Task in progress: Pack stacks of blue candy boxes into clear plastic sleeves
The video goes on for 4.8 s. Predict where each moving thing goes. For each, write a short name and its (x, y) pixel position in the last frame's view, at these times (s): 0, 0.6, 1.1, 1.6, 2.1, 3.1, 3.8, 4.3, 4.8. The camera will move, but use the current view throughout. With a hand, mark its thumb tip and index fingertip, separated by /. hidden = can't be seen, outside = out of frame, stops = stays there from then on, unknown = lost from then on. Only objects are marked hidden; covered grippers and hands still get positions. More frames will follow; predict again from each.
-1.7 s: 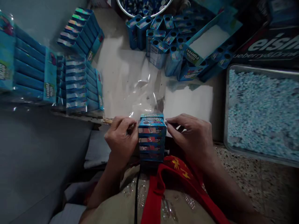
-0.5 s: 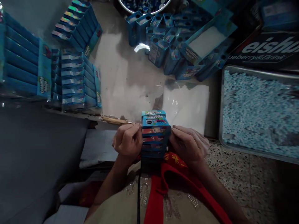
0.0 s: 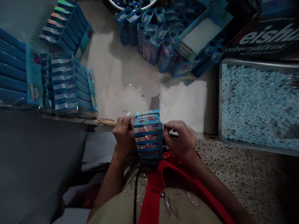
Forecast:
stack of blue candy boxes: (149, 135) (147, 136) (146, 134) (146, 135) (145, 134) (147, 136) (149, 137) (150, 136) (151, 129)
clear plastic sleeve: (140, 84) (140, 77) (133, 91) (134, 92) (136, 90) (142, 89) (142, 88) (155, 84) (157, 78)
left hand: (131, 120)/(134, 122) (132, 123)/(133, 122) (132, 127)/(134, 124) (133, 126)/(132, 124) (131, 127)/(132, 126) (129, 123)/(130, 121) (129, 125)/(130, 126) (136, 104)/(138, 104) (139, 99)/(139, 102)
right hand: (168, 126)/(165, 129) (166, 124)/(164, 128) (162, 118)/(164, 120) (162, 120)/(160, 122) (161, 119)/(161, 122) (161, 119)/(159, 121) (166, 125)/(165, 127) (170, 107)/(169, 110) (170, 107)/(168, 110)

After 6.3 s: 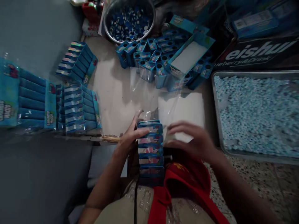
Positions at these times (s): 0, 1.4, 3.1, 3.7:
stack of blue candy boxes: (151, 149) (142, 152) (151, 128) (150, 122)
clear plastic sleeve: (153, 103) (129, 112) (149, 121) (150, 121)
left hand: (149, 128)/(143, 111) (134, 153)/(141, 143) (152, 169)/(134, 126) (155, 157)/(130, 137)
right hand: (170, 135)/(170, 132) (169, 162)/(162, 136) (153, 166)/(162, 125) (158, 154)/(166, 134)

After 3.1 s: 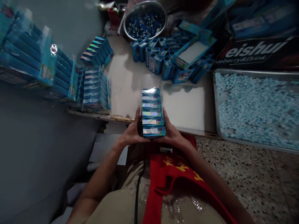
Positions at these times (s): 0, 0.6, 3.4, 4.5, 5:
stack of blue candy boxes: (153, 113) (153, 108) (78, 70) stops
clear plastic sleeve: (152, 107) (153, 107) (78, 69) stops
stack of blue candy boxes: (97, 52) (97, 52) (97, 52) hidden (129, 71)
left hand: (151, 142)/(139, 106) (154, 133)/(134, 115) (108, 60)/(97, 61) unknown
right hand: (152, 141)/(163, 108) (158, 131)/(166, 116) (160, 111)/(159, 114) (161, 117)/(158, 118) (177, 133)/(176, 124)

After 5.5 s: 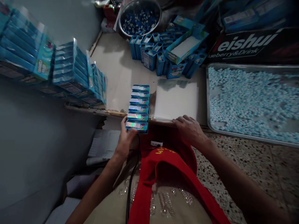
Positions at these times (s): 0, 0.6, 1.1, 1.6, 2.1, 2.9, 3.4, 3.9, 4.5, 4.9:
stack of blue candy boxes: (130, 90) (141, 121) (145, 126) stops
clear plastic sleeve: hidden (172, 106) (169, 87) (146, 90) (140, 71) (146, 99) (140, 91) (142, 74) (147, 77) (142, 84)
right hand: (178, 125)/(173, 122) (172, 115)/(184, 119) (173, 83)/(189, 97) (139, 86)/(146, 93) (154, 77)/(156, 80) (157, 102)/(156, 104) (155, 101)/(156, 103) (153, 109)/(152, 108) (155, 110)/(154, 110) (155, 113)/(153, 115)

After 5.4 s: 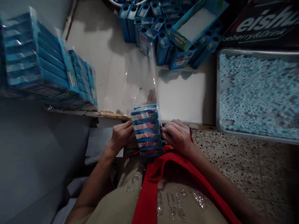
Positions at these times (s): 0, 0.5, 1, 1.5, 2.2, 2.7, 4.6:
stack of blue candy boxes: (147, 131) (149, 133) (149, 126) (151, 112) (152, 110) (153, 108) outside
clear plastic sleeve: (143, 90) (149, 119) (150, 122) (151, 112) (152, 110) (153, 107) outside
left hand: (137, 128)/(135, 131) (145, 150)/(143, 148) (142, 148)/(146, 151) (144, 143)/(137, 123) (146, 135)/(146, 132) (151, 138)/(140, 123) outside
right hand: (162, 127)/(164, 135) (171, 146)/(176, 155) (167, 147)/(166, 150) unknown

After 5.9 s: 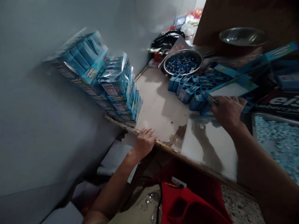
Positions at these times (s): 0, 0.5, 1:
left hand: (156, 140)/(158, 139) (139, 128)/(129, 127) (138, 125)/(126, 118)
right hand: (211, 102)/(212, 102) (168, 133)/(170, 125) (169, 137)/(168, 133)

